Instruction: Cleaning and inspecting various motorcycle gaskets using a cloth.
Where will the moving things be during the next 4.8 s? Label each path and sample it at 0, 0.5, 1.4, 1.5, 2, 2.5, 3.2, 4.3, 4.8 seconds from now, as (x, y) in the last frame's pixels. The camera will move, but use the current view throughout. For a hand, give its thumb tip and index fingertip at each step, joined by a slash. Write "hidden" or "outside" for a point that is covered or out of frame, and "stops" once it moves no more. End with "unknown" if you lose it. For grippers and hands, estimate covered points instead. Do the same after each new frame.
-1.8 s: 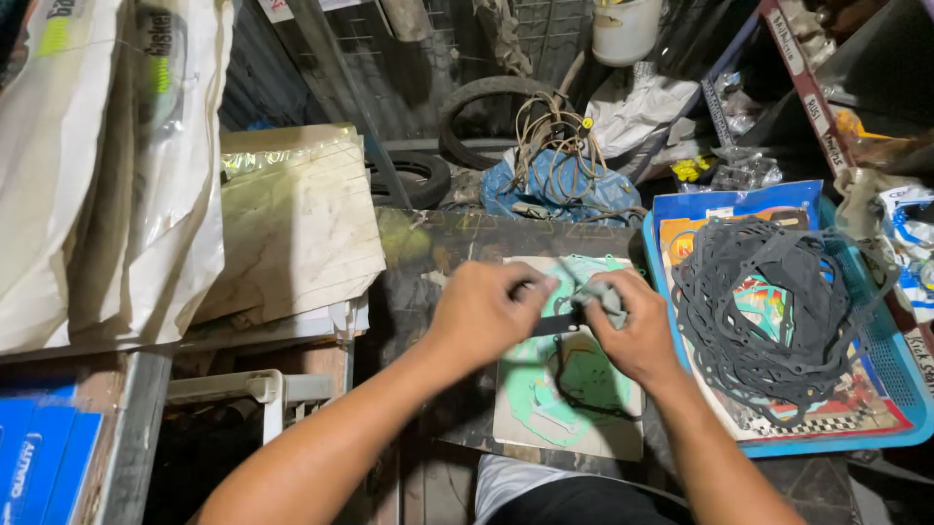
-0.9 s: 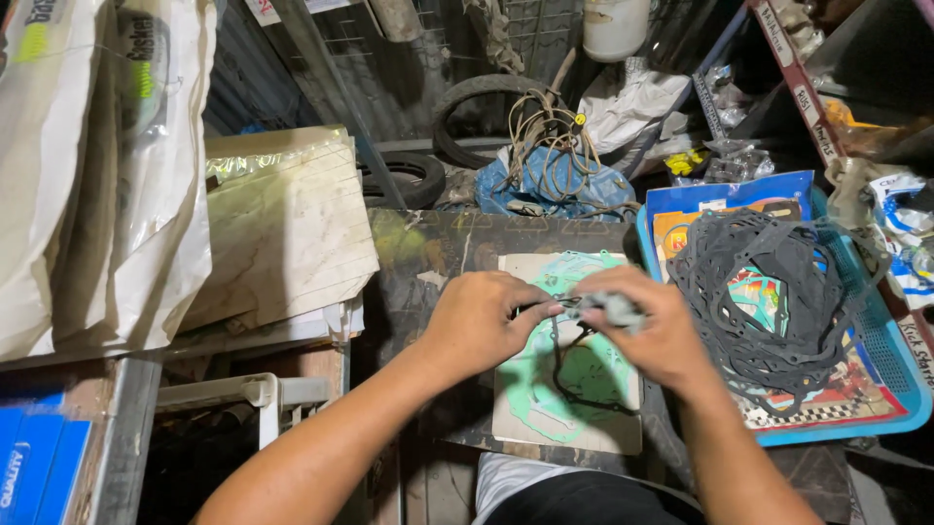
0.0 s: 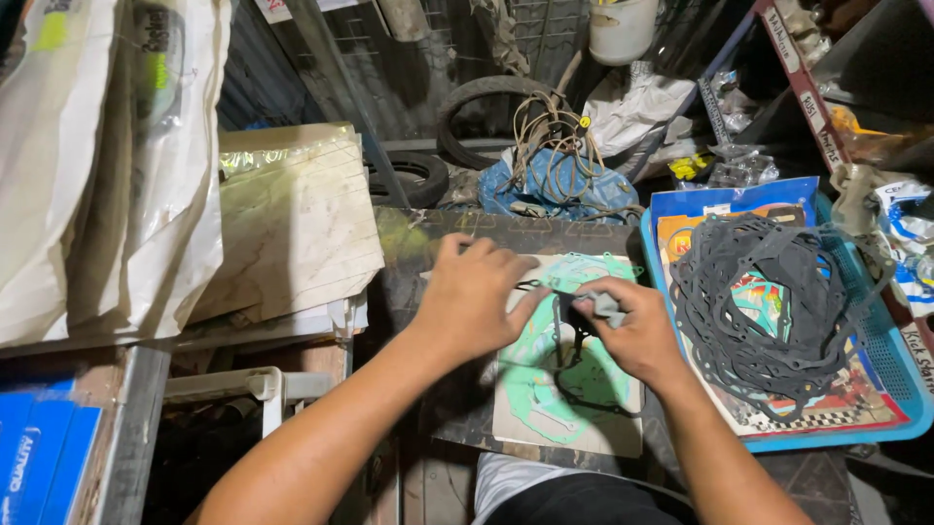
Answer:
grey cloth: (603, 305) (607, 307) (574, 311) (579, 309) (560, 304) (599, 317) (616, 301) (660, 278) (600, 309)
thin black gasket with wide tab: (562, 302) (556, 306) (549, 307) (543, 310) (605, 299) (547, 309) (541, 296) (565, 301) (553, 297)
left hand: (538, 292)/(533, 265) (526, 280)/(523, 280) (531, 293)/(530, 290) (530, 293)/(529, 292) (540, 302)/(541, 298) (525, 278)/(526, 276) (506, 253)/(509, 249) (529, 311)/(521, 307) (525, 297)/(518, 294)
right hand: (581, 305)/(575, 296) (586, 308)/(580, 298) (572, 326)/(562, 319) (579, 322)/(578, 322) (543, 308)/(535, 310) (594, 317)/(593, 311) (599, 309)/(597, 305) (650, 281)/(648, 269) (610, 294)/(606, 283)

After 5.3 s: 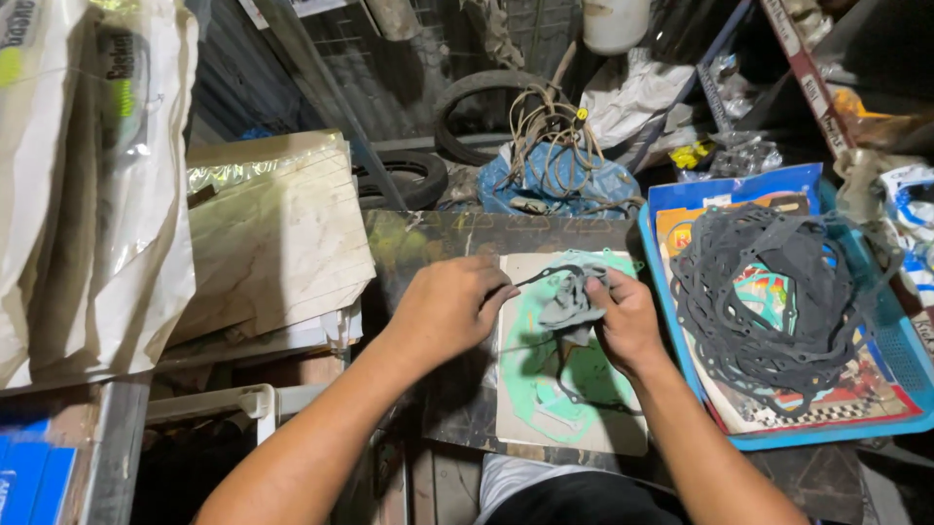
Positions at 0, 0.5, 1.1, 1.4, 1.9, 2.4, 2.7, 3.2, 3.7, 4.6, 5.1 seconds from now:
grey cloth: (572, 300) (549, 320) (576, 323) (557, 293) (535, 325) (619, 312) (593, 369) (681, 375) (811, 387) (789, 362) (791, 362)
thin black gasket with wide tab: (537, 296) (535, 297) (521, 289) (527, 283) (571, 309) (543, 301) (554, 308) (627, 291) (768, 292) hidden hidden
pile of black gaskets: (763, 300) (763, 300) (763, 300) (763, 300) (763, 300) (763, 300) (763, 300) (763, 300) (763, 300) (747, 279) (754, 274)
left hand: (504, 298)/(504, 292) (511, 300)/(509, 300) (474, 260)/(479, 257) (505, 280)/(502, 277) (512, 298)/(507, 298) (497, 279)/(501, 277) (513, 291)/(504, 280) (580, 318)/(584, 311) (699, 292)/(700, 283) (702, 276)/(683, 259) (717, 269)/(693, 264)
right hand: (587, 279)/(579, 277) (579, 285)/(546, 286) (596, 299)/(588, 293) (572, 279)/(566, 266) (537, 306)/(533, 298) (617, 309)/(616, 292) (588, 322)/(582, 309) (686, 324)/(680, 305) (814, 340)/(841, 320) (805, 315)/(802, 321) (811, 319)/(811, 318)

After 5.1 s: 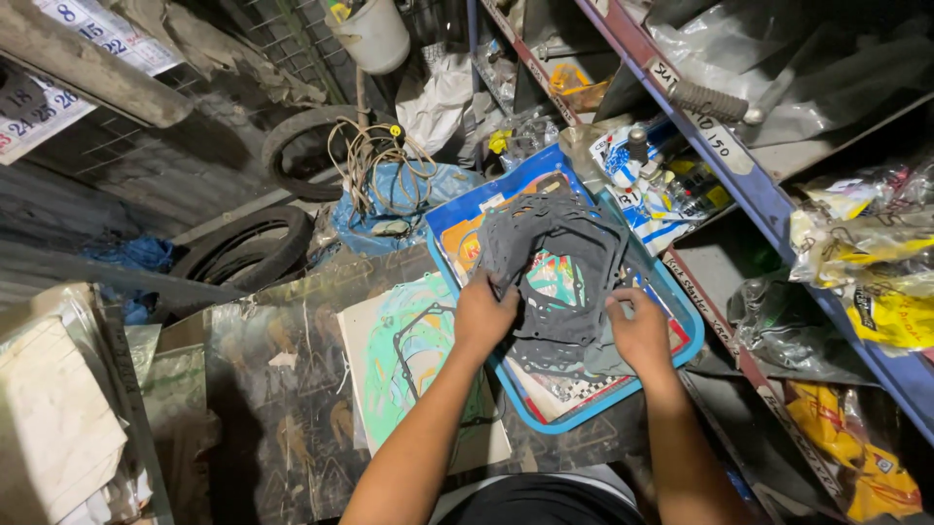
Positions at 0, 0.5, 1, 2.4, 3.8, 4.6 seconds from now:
grey cloth: (607, 347) (601, 351) (588, 350) (604, 340) (434, 427) (446, 390)
thin black loop gasket: (435, 360) (435, 360) (435, 360) (435, 360) (449, 360) (411, 379)
pile of black gaskets: (553, 277) (555, 280) (547, 289) (555, 288) (474, 375) (474, 375)
left hand: (513, 290)/(496, 288) (480, 284)/(478, 286) (485, 292)/(485, 292) (529, 295)/(489, 271) (420, 417)/(422, 409) (379, 401)/(379, 400)
right hand: (609, 304)/(613, 298) (603, 300)/(605, 296) (588, 302)/(591, 296) (596, 306)/(618, 282) (434, 417)/(431, 393) (452, 368)/(446, 353)

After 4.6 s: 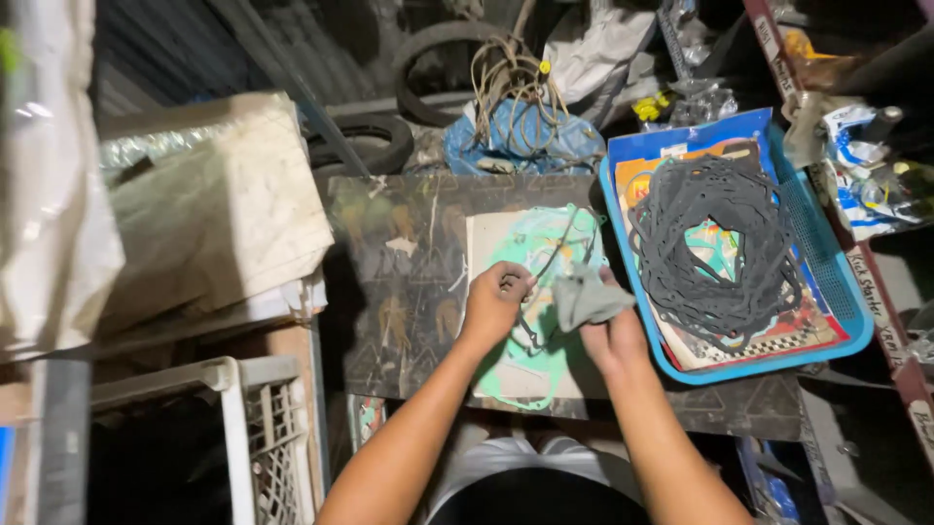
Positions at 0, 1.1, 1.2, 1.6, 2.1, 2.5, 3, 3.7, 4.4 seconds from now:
grey cloth: (587, 298) (569, 229) (574, 232) (541, 245) (551, 245) (562, 230) (523, 261) (525, 244) (549, 229)
thin black loop gasket: (555, 277) (525, 227) (542, 220) (542, 219) (516, 238) (504, 229) (496, 238) (489, 229) (488, 228)
left hand: (530, 282)/(527, 282) (506, 245)/(510, 220) (494, 239)/(505, 226) (493, 238)/(496, 236) (506, 257)/(509, 255) (494, 235)/(497, 234) (491, 246)/(497, 237) (482, 233)/(485, 227) (472, 209)/(476, 208)
right hand: (603, 277)/(598, 263) (568, 218)/(563, 188) (563, 213)/(557, 187) (533, 236)/(531, 218) (537, 221)/(532, 228) (587, 202)/(575, 203) (505, 250)/(516, 230) (503, 235)/(513, 213) (532, 218)/(532, 197)

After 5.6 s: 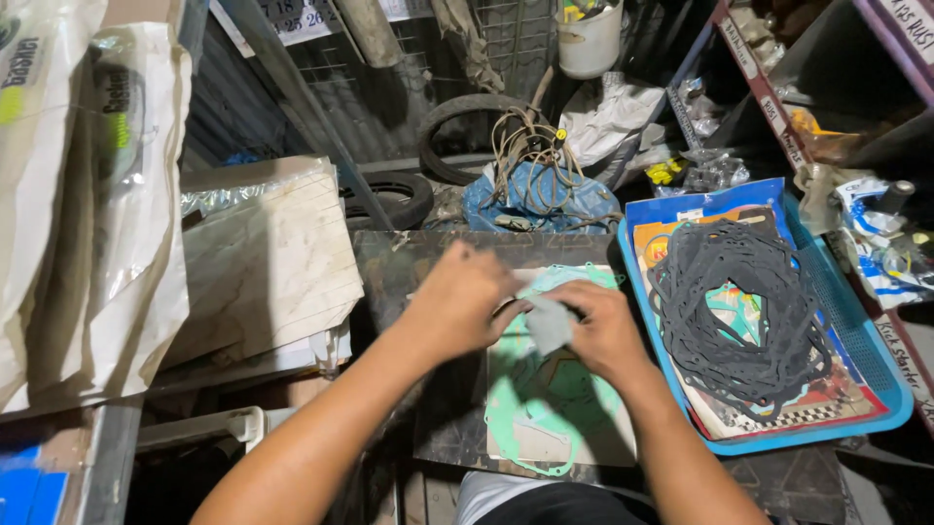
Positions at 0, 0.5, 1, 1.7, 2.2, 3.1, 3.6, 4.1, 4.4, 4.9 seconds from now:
grey cloth: (547, 322) (601, 307) (603, 301) (573, 308) (611, 294) (586, 300) (584, 317) (582, 299) (578, 316) (546, 341)
thin black loop gasket: (518, 305) (542, 300) (541, 304) (538, 300) (539, 282) (538, 282) (543, 289) (533, 272) (540, 297) (536, 304)
left hand: (516, 305)/(517, 291) (499, 299)/(500, 292) (500, 301)/(508, 292) (528, 302)/(533, 301) (511, 265)/(518, 269) (524, 288)/(525, 281) (513, 290)/(524, 283) (511, 277)/(512, 269) (524, 301)/(526, 292) (531, 310)/(537, 307)
right hand: (545, 313)/(542, 306) (594, 300)/(590, 291) (602, 307)/(590, 283) (564, 317)/(552, 296) (587, 302)/(588, 261) (568, 291)/(572, 265) (565, 298)/(579, 291) (566, 289)/(574, 274) (560, 307)/(577, 261) (555, 322)/(550, 300)

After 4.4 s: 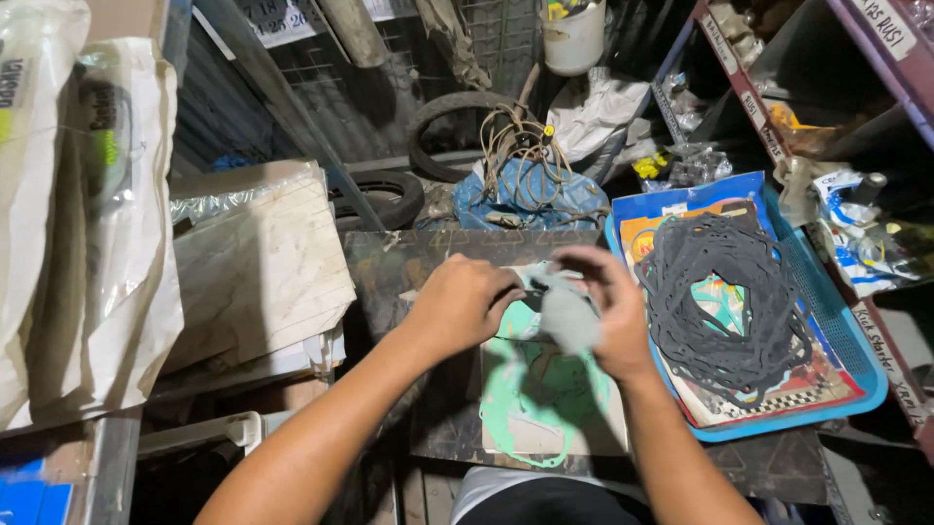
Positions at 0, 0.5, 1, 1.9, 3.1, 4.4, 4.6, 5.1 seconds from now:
grey cloth: (565, 311) (534, 336) (602, 324) (601, 295) (561, 330) (574, 339) (573, 313) (628, 335)
thin black loop gasket: (527, 293) (523, 299) (534, 320) (533, 298) (525, 318) (543, 320) (522, 320) (517, 308)
left hand: (511, 297)/(513, 288) (517, 306)/(524, 303) (513, 304)/(514, 300) (507, 271)/(516, 266) (504, 291)/(501, 288) (544, 320)/(536, 324) (543, 317)/(539, 319) (519, 287)/(518, 285)
right hand: (546, 302)/(562, 256) (542, 317)/(537, 296) (629, 320)/(621, 303) (576, 291)/(581, 283) (575, 331)/(565, 315) (572, 330)/(567, 315) (593, 326)/(561, 299) (626, 309)/(624, 299)

